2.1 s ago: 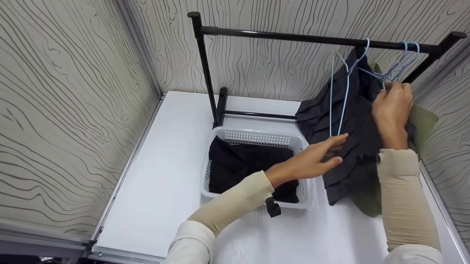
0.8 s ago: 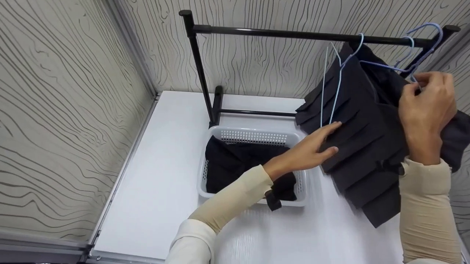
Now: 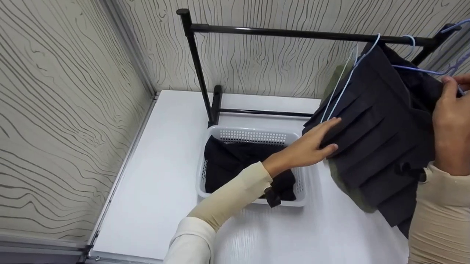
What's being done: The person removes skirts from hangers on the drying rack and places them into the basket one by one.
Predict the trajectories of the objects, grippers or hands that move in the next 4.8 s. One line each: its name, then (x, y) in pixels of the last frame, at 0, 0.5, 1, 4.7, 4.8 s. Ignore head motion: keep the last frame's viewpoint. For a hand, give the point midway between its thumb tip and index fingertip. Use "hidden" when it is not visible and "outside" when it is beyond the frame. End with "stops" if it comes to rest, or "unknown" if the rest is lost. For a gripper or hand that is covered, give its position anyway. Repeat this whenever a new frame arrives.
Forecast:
dark gray pleated skirt: (386, 136) (389, 136) (391, 137) (383, 154) (383, 155)
blue wire hanger: (446, 73) (452, 74) (448, 77) (441, 106) (437, 106)
light blue wire hanger: (344, 82) (348, 81) (352, 88) (352, 68) (352, 68)
left hand: (344, 138) (342, 139) (337, 137) (340, 110) (338, 109)
right hand: (454, 83) (461, 84) (455, 87) (453, 111) (451, 111)

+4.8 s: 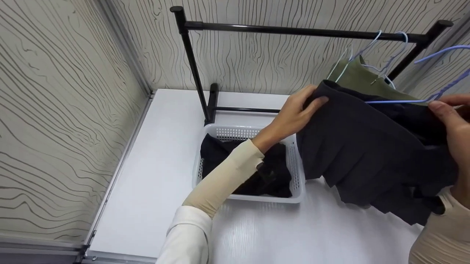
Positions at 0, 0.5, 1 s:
dark gray pleated skirt: (376, 150) (366, 144) hidden
blue wire hanger: (429, 101) (417, 93) hidden
right hand: (442, 106) (428, 95) unknown

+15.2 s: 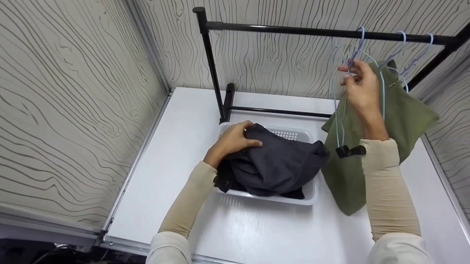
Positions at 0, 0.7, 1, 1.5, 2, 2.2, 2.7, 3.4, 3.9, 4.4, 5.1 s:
blue wire hanger: (347, 79) (347, 80) (347, 79) (345, 78) (343, 78) (342, 80) (340, 81) (337, 79) stops
left hand: (265, 141) (262, 149) (261, 151) (258, 154) (259, 154) (259, 152) (259, 145) (246, 121) (230, 102) (220, 87) (219, 79)
right hand: (352, 75) (353, 78) (353, 78) (352, 78) (350, 79) (351, 79) (353, 79) (370, 83) (389, 89) (407, 90) (416, 92)

